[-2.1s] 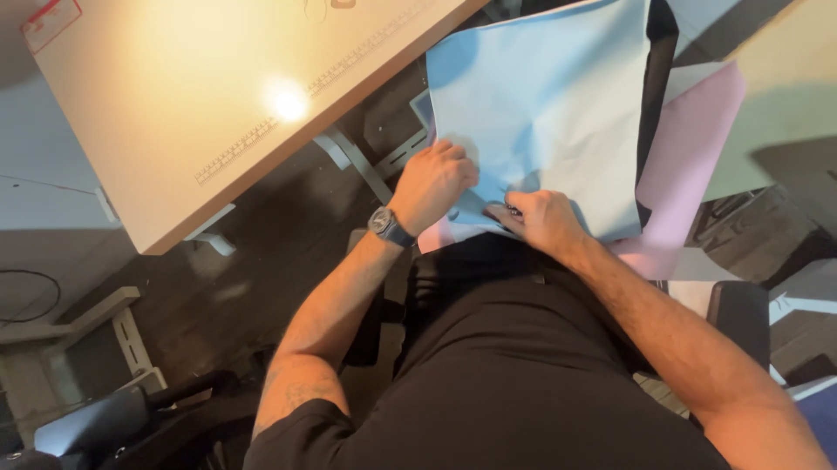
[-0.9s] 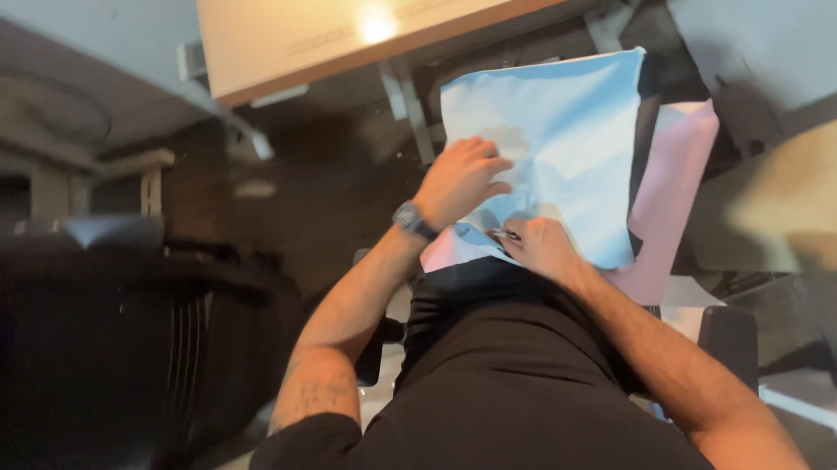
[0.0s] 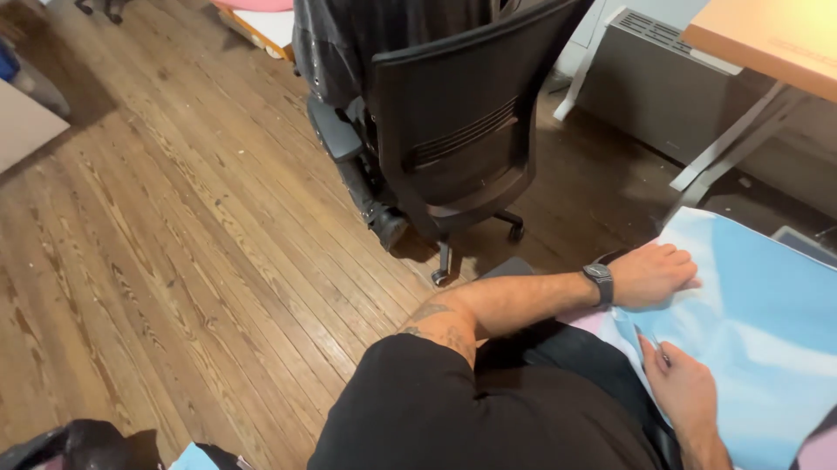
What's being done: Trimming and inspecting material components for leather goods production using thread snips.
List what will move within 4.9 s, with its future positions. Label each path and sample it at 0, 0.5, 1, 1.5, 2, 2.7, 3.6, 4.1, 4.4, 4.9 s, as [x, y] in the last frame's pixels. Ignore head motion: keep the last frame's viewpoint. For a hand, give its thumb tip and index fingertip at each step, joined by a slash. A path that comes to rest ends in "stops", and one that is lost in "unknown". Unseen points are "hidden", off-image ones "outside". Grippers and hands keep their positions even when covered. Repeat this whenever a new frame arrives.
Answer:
metal thread snips: [659, 352] [675, 355] [678, 356] [678, 351] [672, 348] [665, 348] [654, 340] [612, 335] [601, 345] [608, 350]
light blue leather piece with pink and white panels: [745, 320] [762, 325] [762, 327] [754, 319] [744, 315] [740, 317] [725, 308] [687, 292] [671, 297] [675, 299]
left hand: [694, 287]/[679, 279] [642, 240]/[618, 248] [637, 251]/[630, 244] [640, 261]/[624, 256] [634, 270]/[620, 261] [630, 271]/[616, 264] [617, 264]/[604, 257] [595, 287]/[573, 269] [553, 206]/[549, 195] [573, 222]/[554, 227]
right hand: [641, 344]/[663, 369] [658, 347]/[678, 373] [663, 347]/[682, 372] [659, 344]/[681, 368] [654, 341]/[675, 365] [648, 343]/[667, 364] [637, 335]/[655, 355] [599, 330]/[614, 348] [589, 339]/[609, 358] [594, 342]/[619, 366]

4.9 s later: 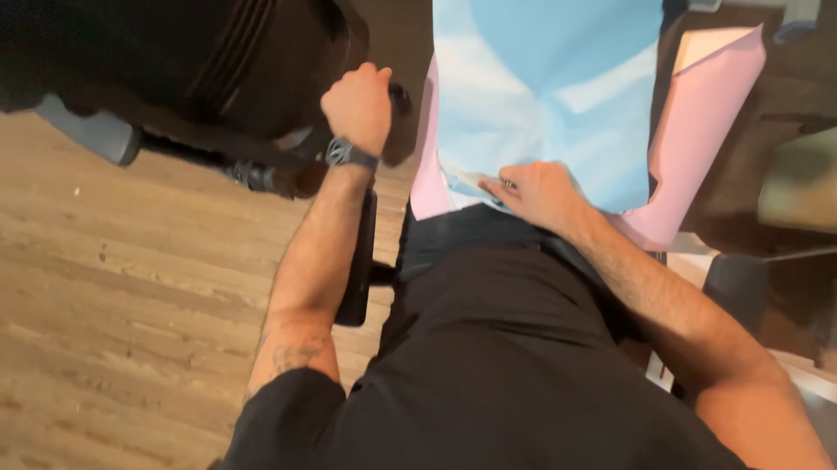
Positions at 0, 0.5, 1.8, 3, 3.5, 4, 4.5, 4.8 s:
metal thread snips: [502, 183] [499, 178] [547, 187] [555, 175] [555, 173] [544, 174] [539, 176] [537, 177]
light blue leather piece with pink and white panels: [543, 91] [548, 91] [597, 103] [613, 84] [608, 80] [588, 87] [582, 87] [581, 89]
left hand: [400, 67]/[386, 85] [465, 130]/[459, 128] [497, 110]/[483, 110] [507, 105]/[491, 105] [503, 105]/[494, 97] [494, 107]/[485, 101] [488, 108]/[476, 108] [486, 108]/[473, 108]
right hand: [484, 183]/[520, 192] [484, 183]/[518, 192] [525, 186]/[555, 195] [533, 176]/[559, 187] [532, 174]/[560, 183] [524, 176]/[551, 184] [517, 177]/[546, 188] [515, 177]/[544, 187]

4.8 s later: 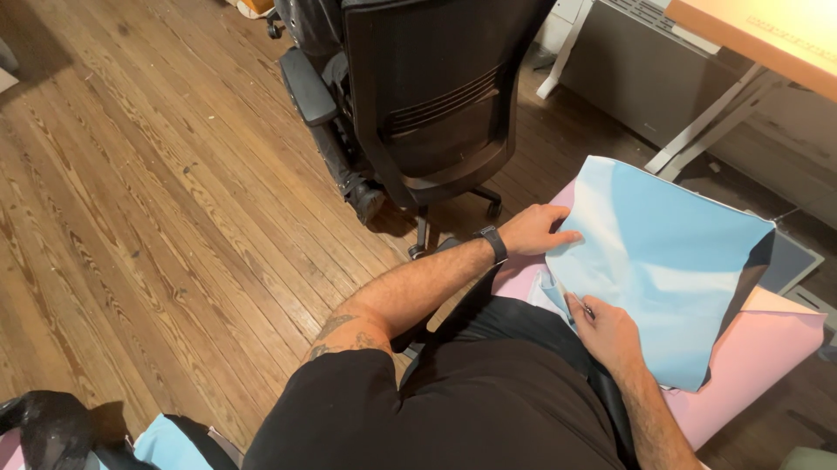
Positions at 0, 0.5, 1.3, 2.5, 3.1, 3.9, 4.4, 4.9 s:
metal thread snips: [586, 309] [585, 310] [585, 309] [582, 310] [581, 309] outside [629, 345] outside
light blue leather piece with pink and white panels: [654, 264] [652, 265] [653, 265] [649, 265] [650, 264] [590, 221] [627, 157] [571, 165]
pink and black leather bag with printed panel: [748, 358] [748, 358] [748, 358] [748, 358] [748, 358] [748, 358] outside outside
left hand: [579, 238]/[564, 233] [576, 238]/[567, 231] [576, 238]/[563, 232] [572, 240]/[552, 237] [574, 239]/[556, 235] [548, 183]/[547, 184] [604, 78]/[571, 95] [540, 129]/[514, 147]
right hand: [570, 300]/[585, 321] [569, 299]/[583, 319] [568, 301]/[583, 321] [564, 302]/[581, 324] [564, 300]/[580, 321] [817, 304]/[803, 336] [623, 364]/[648, 357] outside

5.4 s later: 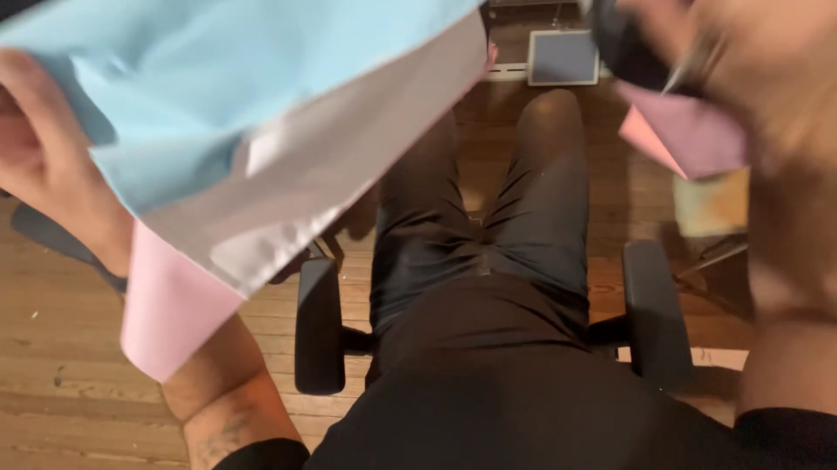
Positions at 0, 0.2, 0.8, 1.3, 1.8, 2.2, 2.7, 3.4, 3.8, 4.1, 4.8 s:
metal thread snips: [589, 228] [508, 304] [522, 256] [487, 300] [642, 191] [759, 100] hidden hidden hidden [668, 160] outside
light blue leather piece with pink and white panels: [249, 117] [176, 127] [271, 63] [448, 116] [589, 121] [615, 104] hidden hidden hidden hidden outside
pink and black leather bag with printed panel: [593, 107] [551, 118] [473, 182] [532, 224] [466, 202] [466, 202] [506, 191] [545, 181] [544, 182] [545, 197] [560, 206]
left hand: [92, 142]/[115, 146] [111, 148]/[130, 145] [284, 189]/[284, 174] [352, 196]/[355, 171] [505, 191]/[509, 128] [535, 223]/[547, 146] [536, 298]/[554, 261] [456, 251]/[471, 217] [421, 240]/[427, 211] [434, 243]/[438, 215] [437, 253]/[447, 243]

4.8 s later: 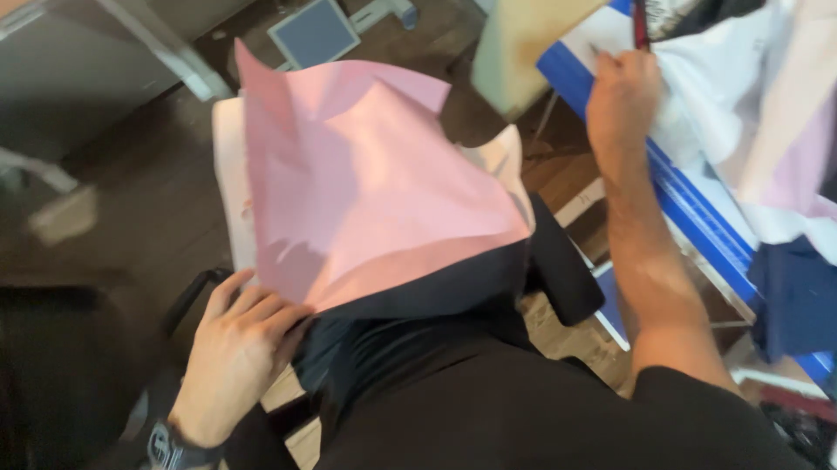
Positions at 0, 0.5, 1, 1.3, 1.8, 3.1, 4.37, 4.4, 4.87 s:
pink and black leather bag with printed panel: [379, 196] [317, 218] [234, 260] [237, 264] [301, 231] [260, 276] [284, 264] [287, 261] [279, 280]
left hand: [303, 333]/[305, 316] [273, 375]/[270, 361] [249, 411]/[222, 398] [245, 425]/[203, 402] [219, 408]/[202, 403] [398, 378]/[373, 350] [359, 391]/[280, 377] [356, 387]/[281, 372] [326, 395]/[310, 393]
right hand: [606, 76]/[603, 65] [345, 306]/[330, 278] [255, 354]/[239, 348] [280, 362]/[267, 360] [384, 210]/[359, 199] [395, 216]/[352, 192] [340, 354]/[328, 349] [341, 352]/[326, 348] [377, 355]/[336, 339]

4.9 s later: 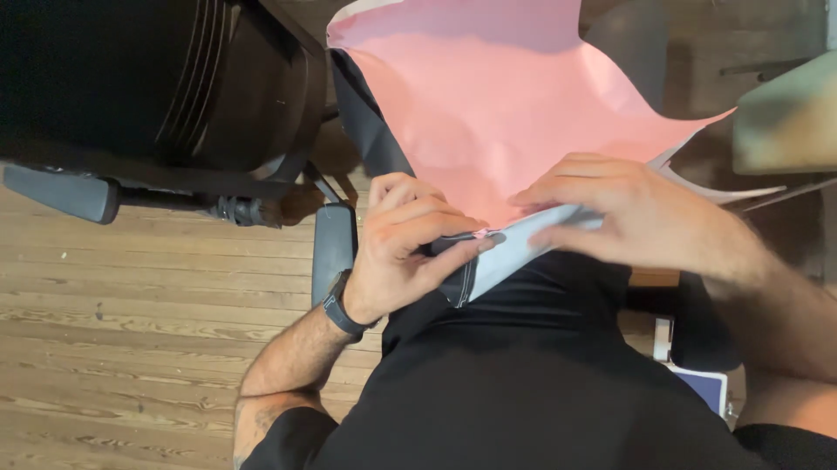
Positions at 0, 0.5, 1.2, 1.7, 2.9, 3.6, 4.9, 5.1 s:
pink and black leather bag with printed panel: [504, 131] [518, 124] [535, 132] [367, 61] [459, 92] [495, 98] outside outside
left hand: [486, 245]/[480, 231] [445, 223]/[438, 212] [386, 198]/[378, 185] [58, 5]/outside [337, 156]/[346, 150] [306, 170]/[293, 171] unknown
right hand: [542, 255]/[518, 213] [558, 196]/[568, 184] [714, 108]/[697, 27] outside [544, 75]/[521, 73] [580, 80]/[565, 57] outside outside

